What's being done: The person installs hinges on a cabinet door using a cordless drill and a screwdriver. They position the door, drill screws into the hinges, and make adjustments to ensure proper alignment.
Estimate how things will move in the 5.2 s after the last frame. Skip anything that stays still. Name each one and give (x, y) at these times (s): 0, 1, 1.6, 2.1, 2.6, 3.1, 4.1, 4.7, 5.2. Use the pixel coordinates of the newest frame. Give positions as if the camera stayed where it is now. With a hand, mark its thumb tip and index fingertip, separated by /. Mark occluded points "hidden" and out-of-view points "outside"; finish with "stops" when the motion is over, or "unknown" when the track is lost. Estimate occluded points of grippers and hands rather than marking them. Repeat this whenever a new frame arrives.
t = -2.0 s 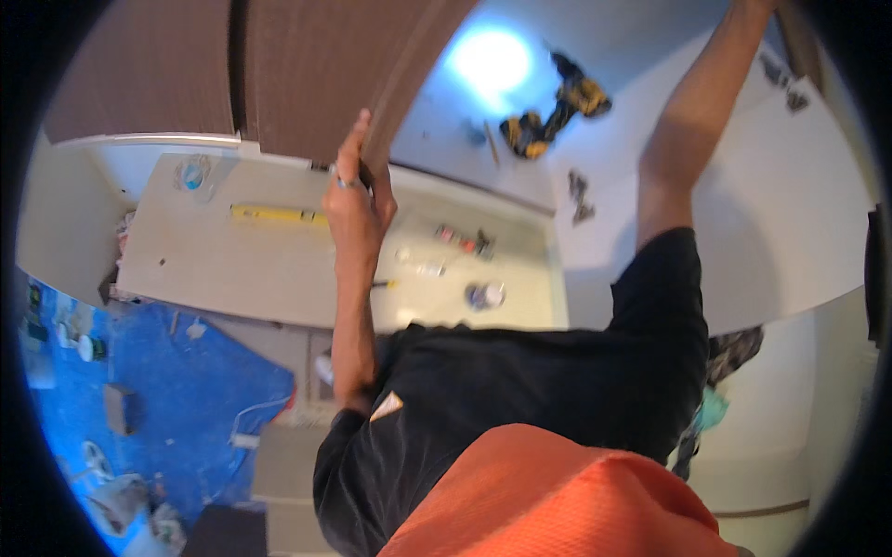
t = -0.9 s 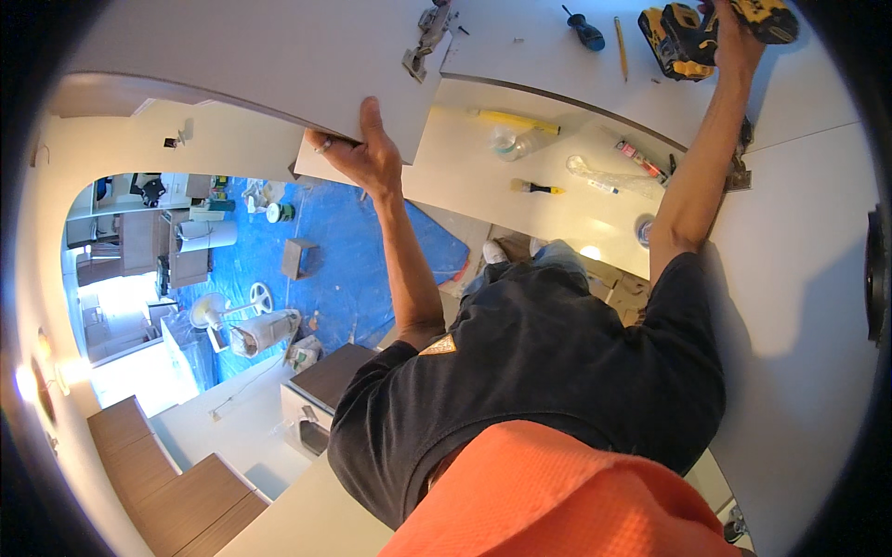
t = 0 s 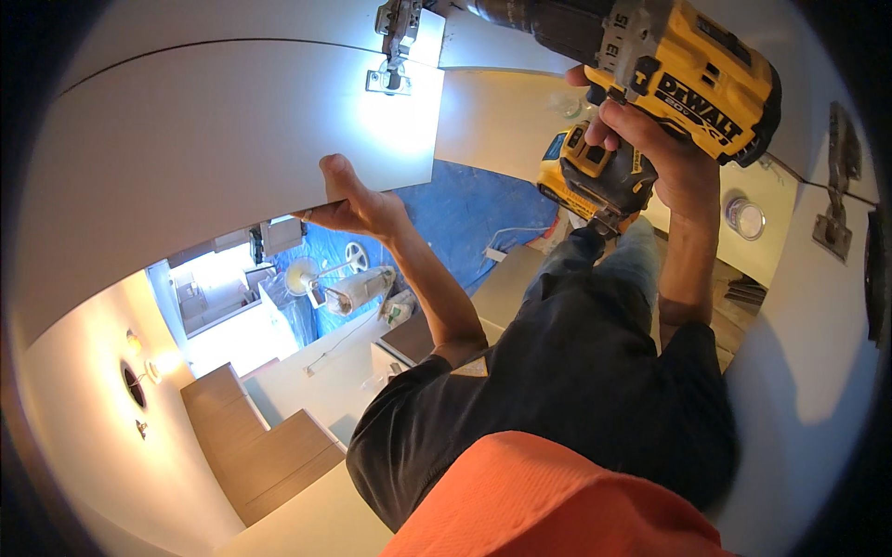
yellow and black cordless drill: (644, 104) (597, 92) (584, 88) (577, 84) (578, 68) (586, 73) (587, 62) (592, 56) (592, 54)
left hand: (339, 155)/(283, 178) (334, 173)/(285, 200) (343, 174)/(293, 199) (343, 177)/(293, 202) (347, 173)/(295, 197) (345, 171)/(292, 194) (342, 174)/(297, 188) stops
right hand: (613, 111)/(593, 82) (567, 94)/(554, 85) (557, 98)/(546, 82) (548, 99)/(538, 81) (546, 91)/(536, 74) (547, 88)/(536, 72) (547, 71)/(537, 65) stops

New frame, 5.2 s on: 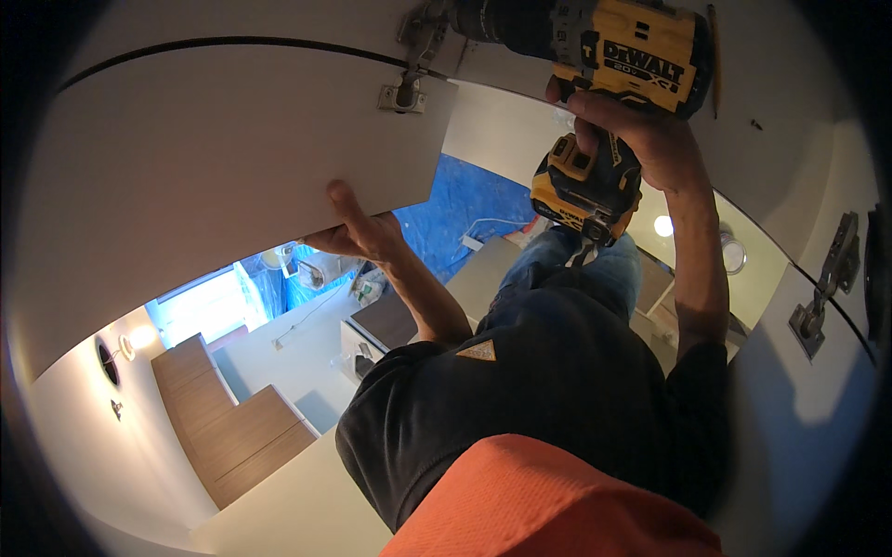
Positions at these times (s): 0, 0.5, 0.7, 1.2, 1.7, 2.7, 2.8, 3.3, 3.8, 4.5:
yellow and black cordless drill: (612, 84) (611, 87) (610, 86) (610, 86) (610, 86) (599, 87) (601, 87) (615, 93) (623, 96) (640, 181)
wood-grain cabinet door with white inner face: (234, 156) (238, 152) (239, 151) (238, 151) (238, 151) (236, 147) (242, 143) (249, 132) (250, 114) (296, 107)
left hand: (338, 187)/(290, 197) (338, 181)/(286, 193) (337, 182)/(285, 195) (335, 185)/(287, 197) (341, 183)/(287, 198) (346, 182)/(291, 197) (346, 182)/(292, 196) (349, 174)/(293, 191) (352, 165)/(286, 185) (471, 14)/(493, 3)
right hand: (573, 110)/(563, 96) (575, 112)/(574, 112) (575, 112)/(574, 112) (575, 116)/(567, 97) (574, 116)/(564, 95) (564, 118)/(555, 96) (568, 119)/(559, 96) (589, 121)/(576, 91) (603, 105)/(590, 71) (616, 140)/(608, 105)

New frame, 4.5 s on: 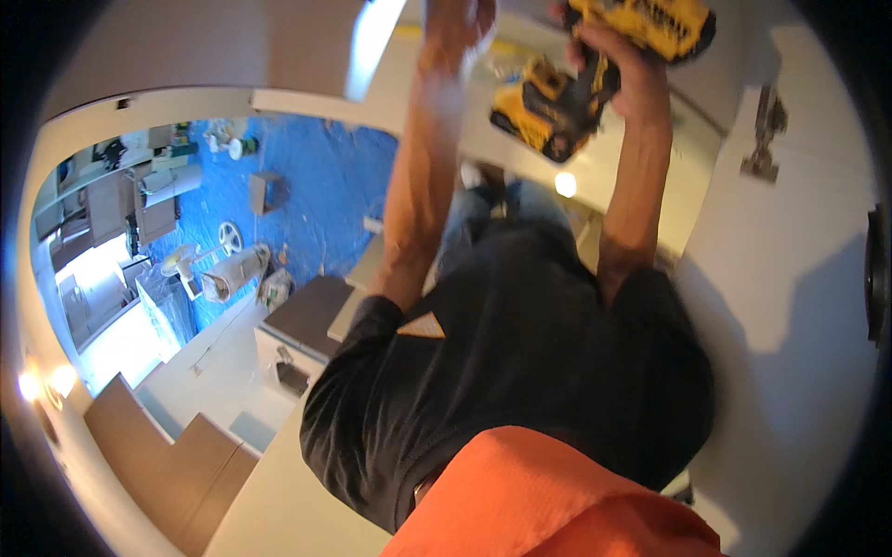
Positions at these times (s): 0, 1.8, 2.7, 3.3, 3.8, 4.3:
yellow and black cordless drill: (602, 63) (621, 116) (582, 64) (582, 28) (579, 16) (566, 8)
wood-grain cabinet door with white inner face: (223, 45) (223, 45) (223, 45) (169, 40) (166, 43) (161, 58)
left hand: outside outside outside (357, 58)/(257, 76) (333, 52)/(249, 71) (331, 56)/(244, 81)
right hand: (583, 30)/(572, 8) (574, 110)/(566, 96) (558, 74)/(552, 38) (562, 33)/(553, 12) (548, 23)/(539, 5) (540, 19)/outside

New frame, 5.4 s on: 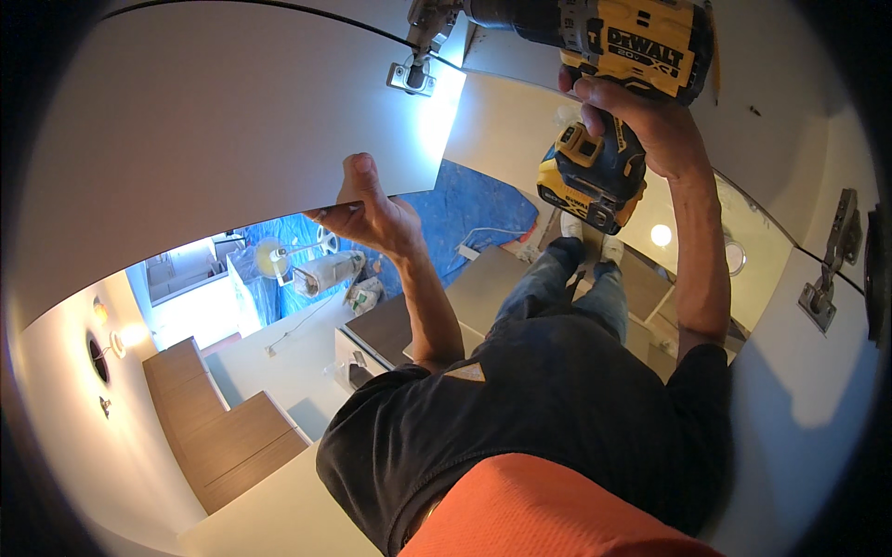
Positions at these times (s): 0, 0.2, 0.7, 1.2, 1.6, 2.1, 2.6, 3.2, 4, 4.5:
yellow and black cordless drill: (616, 81) (614, 82) (616, 80) (617, 79) (618, 76) (618, 79) (620, 80) (616, 77) (617, 61) (616, 58)
wood-grain cabinet door with white inner face: (244, 117) (248, 114) (246, 115) (246, 115) (244, 115) (249, 113) (250, 111) (232, 112) (223, 122) (220, 122)
left hand: (369, 160)/(294, 176) (373, 159)/(295, 174) (367, 161)/(293, 175) (368, 158)/(292, 175) (368, 160)/(296, 176) (368, 158)/(299, 175) (368, 155)/(297, 172) (370, 154)/(300, 169) (373, 149)/(313, 160) (377, 150)/(327, 161)
right hand: (582, 101)/(573, 81) (581, 101)/(572, 81) (584, 99)/(575, 77) (584, 98)/(575, 77) (583, 98)/(574, 76) (583, 98)/(573, 78) (583, 98)/(574, 77) (586, 97)/(574, 71) (587, 70)/(579, 47) (587, 62)/(582, 44)

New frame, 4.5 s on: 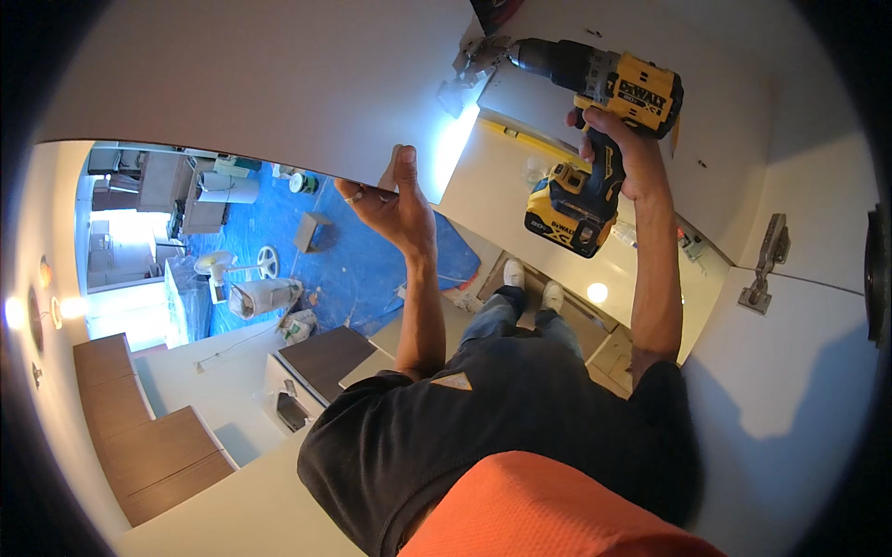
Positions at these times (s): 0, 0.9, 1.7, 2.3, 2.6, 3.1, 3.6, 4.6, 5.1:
yellow and black cordless drill: (606, 118) (617, 134) (784, 132) (767, 90) stops
wood-grain cabinet door with white inner face: (279, 77) (300, 96) (362, 107) (353, 106) (332, 92) (346, 105) (361, 109) (327, 83) (339, 88)
left hand: (408, 152)/(355, 152) (410, 152)/(361, 151) (419, 150)/(383, 150) (415, 147)/(381, 151) (414, 147)/(372, 141) (416, 150)/(379, 150) (420, 150)/(380, 143) stops
right hand: (587, 118)/(583, 105) (601, 126)/(599, 103) (784, 84)/(797, 68) (765, 43)/(777, 35) (765, 42)/(774, 37) (557, 53)/(560, 19) (507, 51)/(492, 46) (504, 54)/(508, 46) (552, 40)/(551, 25)

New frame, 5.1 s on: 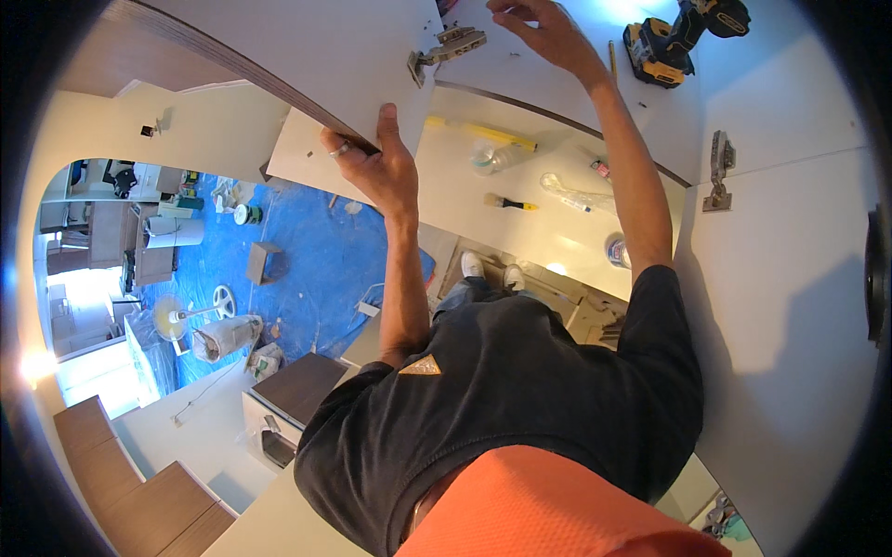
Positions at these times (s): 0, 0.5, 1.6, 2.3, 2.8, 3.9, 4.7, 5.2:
yellow and black cordless drill: (684, 33) (685, 35) (638, 140) (570, 146) (549, 138) (536, 147) stops
wood-grain cabinet door with white inner face: (321, 56) (339, 57) (371, 98) stops
left hand: (390, 108)/(350, 107) (392, 108)/(349, 106) (461, 66)/(445, 52) (460, 66)/(442, 44) (464, 68)/(445, 48) (470, 67)/(453, 52) (462, 65)/(447, 49) (470, 66)/(452, 47)
right hand: (499, 15)/(497, 3) (686, 30)/(713, 25) (609, 137)/(611, 108) (543, 143)/(542, 123) (524, 151)/(532, 142) (515, 156)/(530, 139) (516, 156)/(522, 144) (510, 151)/(513, 139)

